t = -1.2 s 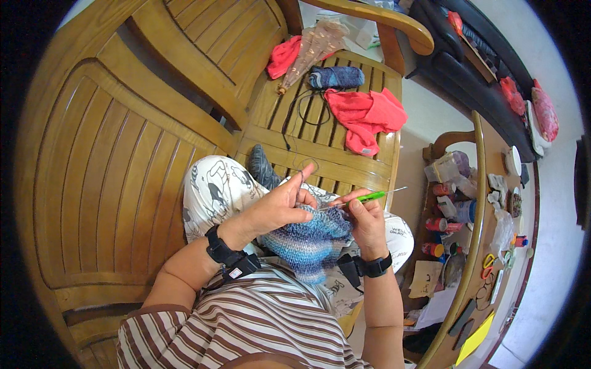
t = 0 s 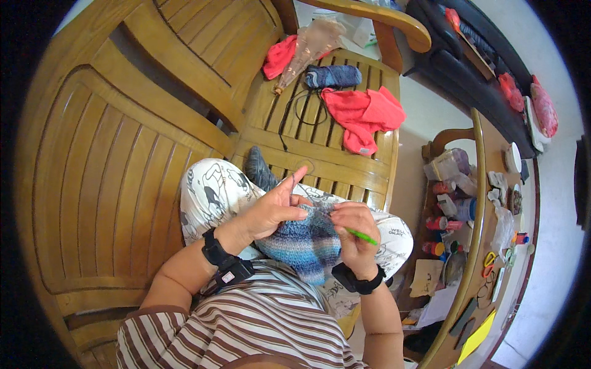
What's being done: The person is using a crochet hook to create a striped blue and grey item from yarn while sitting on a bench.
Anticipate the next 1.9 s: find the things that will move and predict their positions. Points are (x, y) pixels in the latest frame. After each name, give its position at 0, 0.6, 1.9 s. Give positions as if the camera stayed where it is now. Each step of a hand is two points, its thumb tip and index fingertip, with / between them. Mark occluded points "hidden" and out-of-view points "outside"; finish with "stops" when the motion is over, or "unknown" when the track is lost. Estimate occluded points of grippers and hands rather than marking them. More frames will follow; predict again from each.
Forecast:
green-handled crochet hook: (360, 235) (373, 218) (368, 220)
left hand: (306, 215)/(305, 170) (315, 219)/(323, 195) (316, 216)/(322, 211)
right hand: (336, 225)/(338, 219) (355, 215)/(351, 212) (346, 217)/(343, 212)

